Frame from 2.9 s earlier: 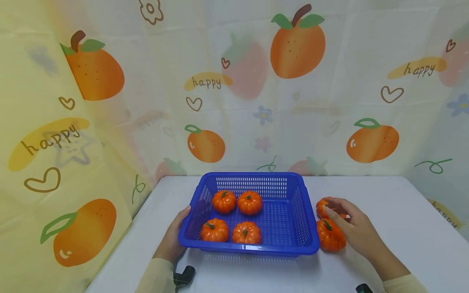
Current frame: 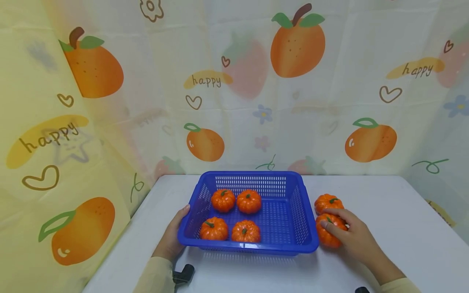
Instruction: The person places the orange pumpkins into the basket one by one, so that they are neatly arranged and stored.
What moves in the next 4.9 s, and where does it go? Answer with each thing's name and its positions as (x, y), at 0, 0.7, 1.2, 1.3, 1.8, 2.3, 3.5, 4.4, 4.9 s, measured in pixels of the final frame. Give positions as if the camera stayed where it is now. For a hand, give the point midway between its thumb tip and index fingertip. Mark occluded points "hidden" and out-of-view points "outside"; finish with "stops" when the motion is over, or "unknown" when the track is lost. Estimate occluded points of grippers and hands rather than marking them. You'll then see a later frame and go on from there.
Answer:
small orange pumpkin: (331, 230) (336, 222) (336, 218) (335, 217) (324, 218) (311, 219) (282, 213) (276, 199) (275, 199)
right hand: (317, 215) (325, 208) (325, 202) (324, 202) (312, 203) (299, 206) (269, 202) (263, 189) (261, 192)

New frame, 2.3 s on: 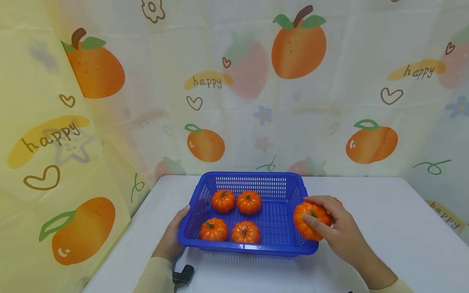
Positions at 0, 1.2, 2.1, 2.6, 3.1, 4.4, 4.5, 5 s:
small orange pumpkin: (311, 221) (282, 214) (276, 200) (275, 200) (276, 202) stops
right hand: (299, 207) (269, 203) (263, 190) (261, 193) (263, 198) (270, 184) (272, 182) (281, 182)

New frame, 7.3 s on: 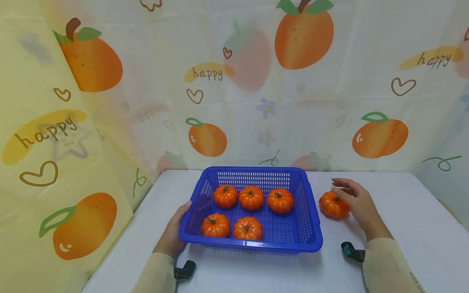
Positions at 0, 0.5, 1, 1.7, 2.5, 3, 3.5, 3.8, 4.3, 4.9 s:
small orange pumpkin: (334, 204) (334, 205) (334, 206) (336, 200) (324, 184) (312, 186) (299, 195) (291, 204) (284, 217) (282, 225)
right hand: (327, 182) (323, 191) (325, 191) (331, 184) (319, 170) (307, 174) (291, 183) (282, 193) (272, 206) (268, 216)

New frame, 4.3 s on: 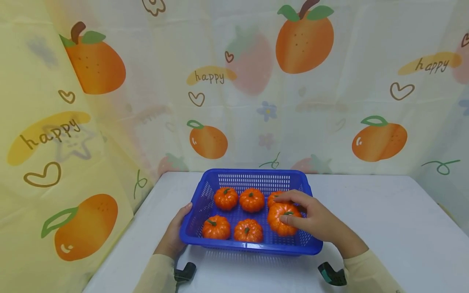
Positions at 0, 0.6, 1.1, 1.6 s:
small orange pumpkin: (284, 219) (282, 227) (283, 230) (282, 231)
right hand: (273, 208) (269, 218) (269, 223) (269, 225)

